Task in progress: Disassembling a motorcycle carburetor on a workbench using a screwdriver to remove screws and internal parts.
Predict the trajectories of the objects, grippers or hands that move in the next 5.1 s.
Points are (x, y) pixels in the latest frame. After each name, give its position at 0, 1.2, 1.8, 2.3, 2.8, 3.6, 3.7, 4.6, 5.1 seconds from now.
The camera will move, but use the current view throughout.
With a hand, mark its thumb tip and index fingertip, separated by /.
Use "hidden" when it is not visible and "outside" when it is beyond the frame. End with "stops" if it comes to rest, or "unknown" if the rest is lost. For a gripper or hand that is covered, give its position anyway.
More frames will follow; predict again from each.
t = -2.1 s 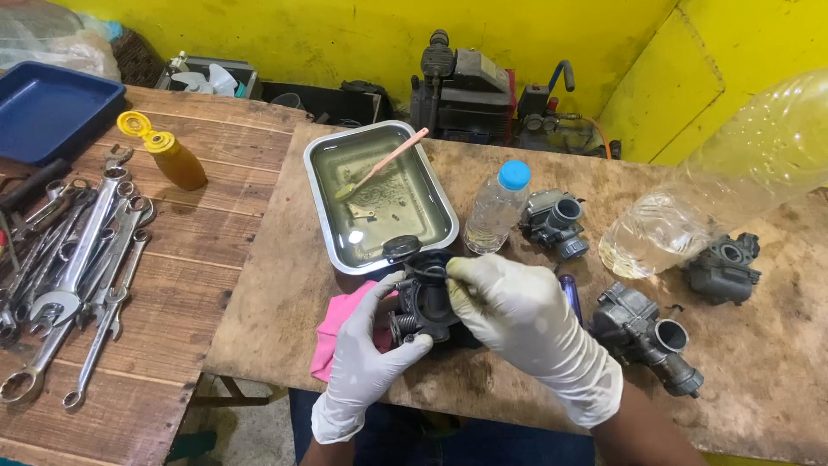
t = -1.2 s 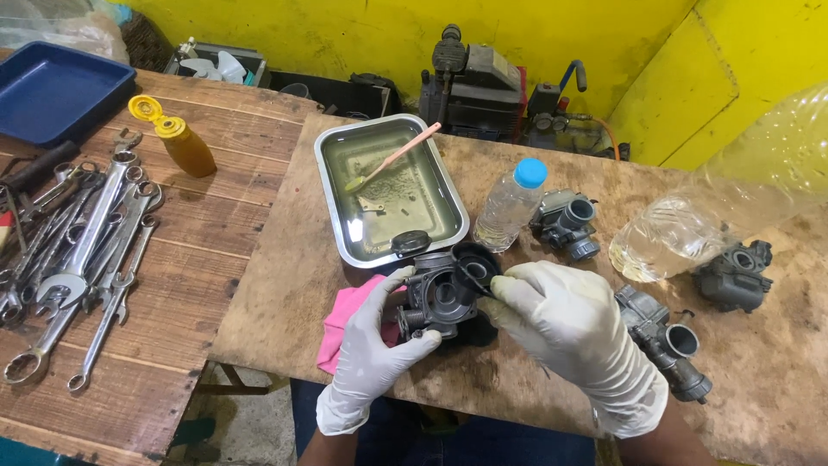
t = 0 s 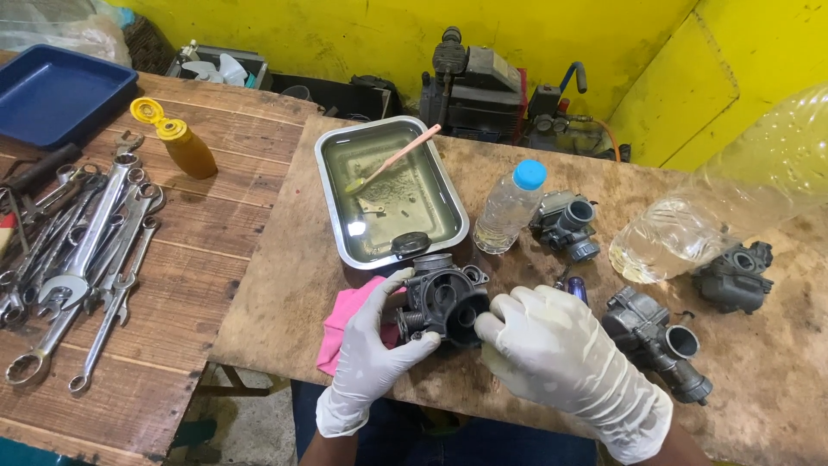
black rubber diaphragm slide: (467, 318) (459, 293) (448, 297) (449, 298) (449, 299) (449, 302) (447, 302) (448, 302) (453, 300)
right hand: (491, 332)/(505, 339) (479, 300)/(484, 325) (498, 318)/(477, 311) (464, 304)/(454, 282) (463, 283)/(454, 273) (455, 280)/(449, 269) (461, 287)/(455, 280) (437, 321)/(444, 300) (483, 292)/(478, 275)

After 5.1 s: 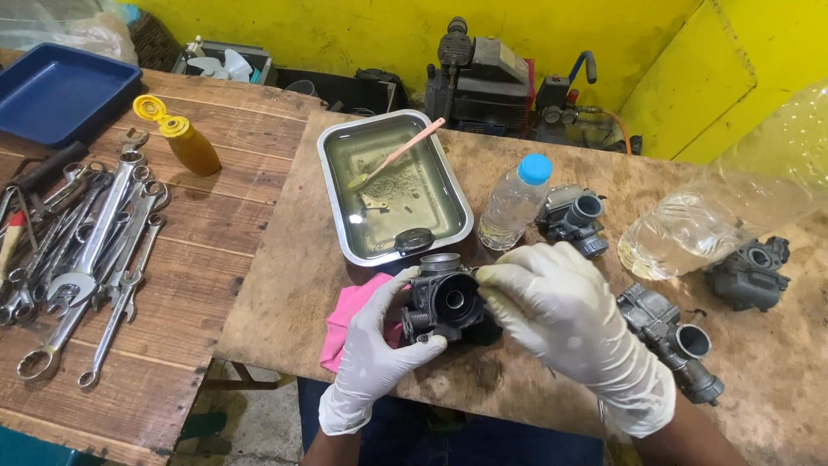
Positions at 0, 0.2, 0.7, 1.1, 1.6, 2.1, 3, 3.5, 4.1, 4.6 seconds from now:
grey metal carburetor body: (440, 302) (442, 300) (447, 307) (447, 313) (447, 316) stops
black rubber diaphragm slide: (455, 299) (453, 296) (460, 311) (461, 322) stops
round dark metal carburetor cap: (414, 239) (414, 239) (414, 239) (414, 239) (414, 239) (409, 240) (417, 228) (424, 234) (454, 270) (453, 282)
left hand: (443, 337)/(419, 269) (440, 333)/(418, 268) (441, 344)/(423, 272) (444, 358)/(422, 277) stops
right hand: (484, 292)/(480, 274) (519, 278)/(516, 257) (544, 258)/(531, 238) (531, 246)/(519, 226) (453, 247)/(436, 229) (423, 247)/(422, 238) (429, 226)/(429, 220) (440, 222)/(450, 229) (481, 282)/(481, 270) (481, 303)/(462, 281)

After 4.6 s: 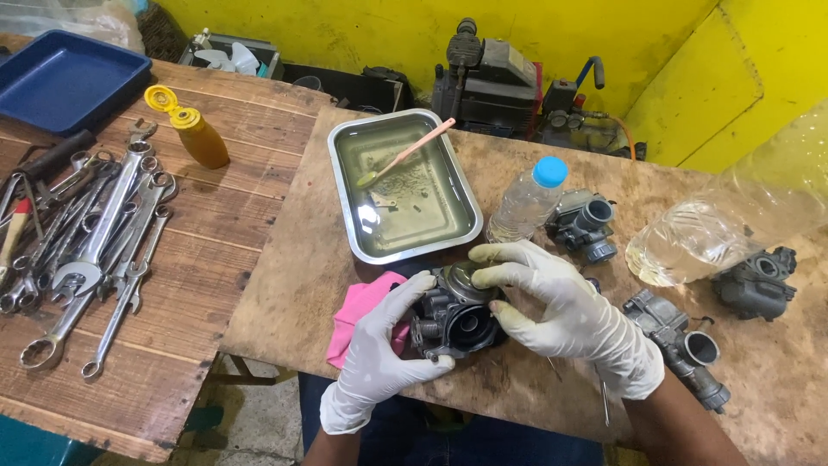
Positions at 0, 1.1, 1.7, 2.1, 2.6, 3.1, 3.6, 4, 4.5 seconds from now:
round dark metal carburetor cap: (467, 282) (482, 324) (476, 326) (483, 328) (473, 327) stops
right hand: (494, 303)/(476, 281) (494, 353)/(493, 319) (475, 350)/(472, 329) (486, 352)/(494, 334) (483, 350)/(483, 343) (482, 348)/(481, 338) (482, 347)/(480, 336) (483, 344)/(482, 319) (485, 343)/(481, 315)

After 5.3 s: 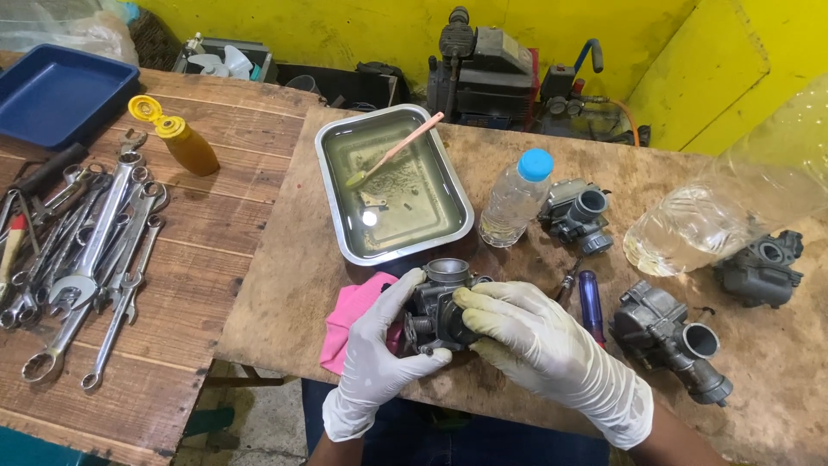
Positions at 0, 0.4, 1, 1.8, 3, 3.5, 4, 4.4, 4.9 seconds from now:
grey metal carburetor body: (440, 307) (439, 307) (437, 307) (440, 316) (434, 314) (432, 316) (424, 318) (417, 319) (426, 321)
round dark metal carburetor cap: (459, 320) (457, 322) (452, 324) (454, 326) (450, 327) (448, 329) (449, 332) (447, 332) (454, 332)
right hand: (476, 339)/(469, 317) (471, 343)/(465, 318) (466, 343)/(459, 323) (424, 230)/(414, 220) (419, 210)/(420, 208) (437, 267)/(433, 267) (441, 310)/(435, 312) (454, 299)/(452, 302) (447, 308)/(458, 315)

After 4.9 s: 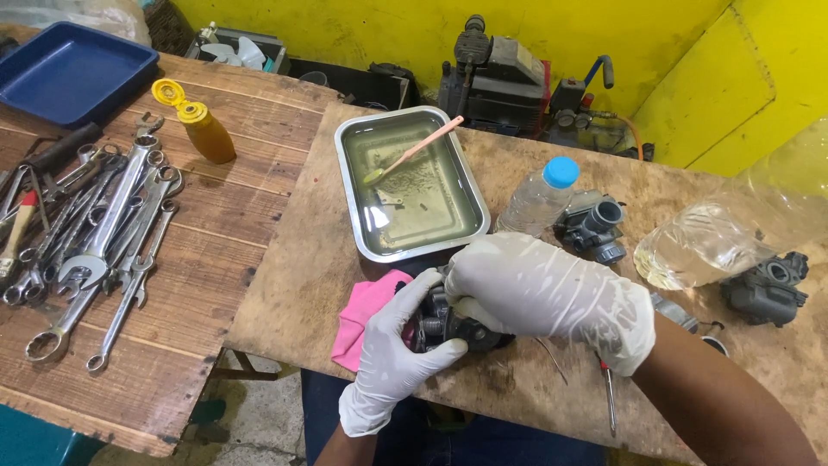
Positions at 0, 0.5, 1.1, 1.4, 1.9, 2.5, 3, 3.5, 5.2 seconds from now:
grey metal carburetor body: (449, 317) (465, 311) stops
blue screwdriver with red collar: (605, 365) (605, 365) (611, 353) (611, 350) (621, 320) (577, 288) (580, 391) (547, 379) hidden
right hand: (469, 306)/(480, 313) (537, 291)/(509, 277) (601, 319)/(600, 276) (604, 318)/(604, 269) (643, 316)/(680, 279) (584, 295)/(605, 263) (629, 439)/(622, 389) (584, 441)/(634, 417) unknown

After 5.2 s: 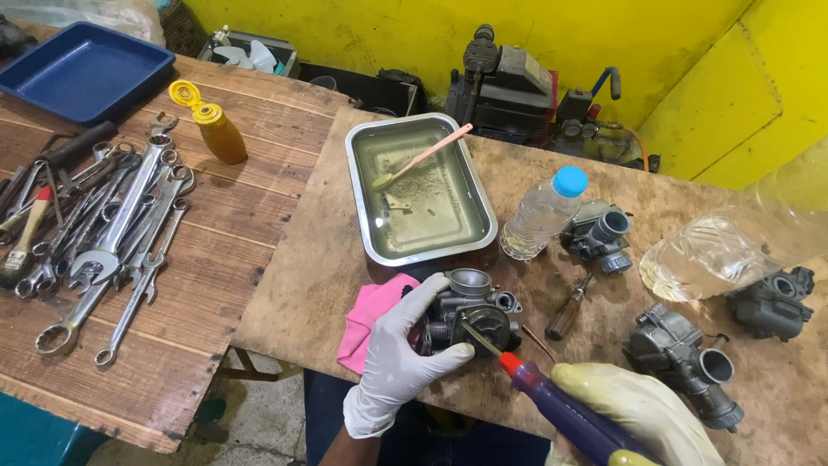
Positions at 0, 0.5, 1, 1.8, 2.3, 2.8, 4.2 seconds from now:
blue screwdriver with red collar: hidden hidden (526, 374) (519, 377) (514, 383) stops

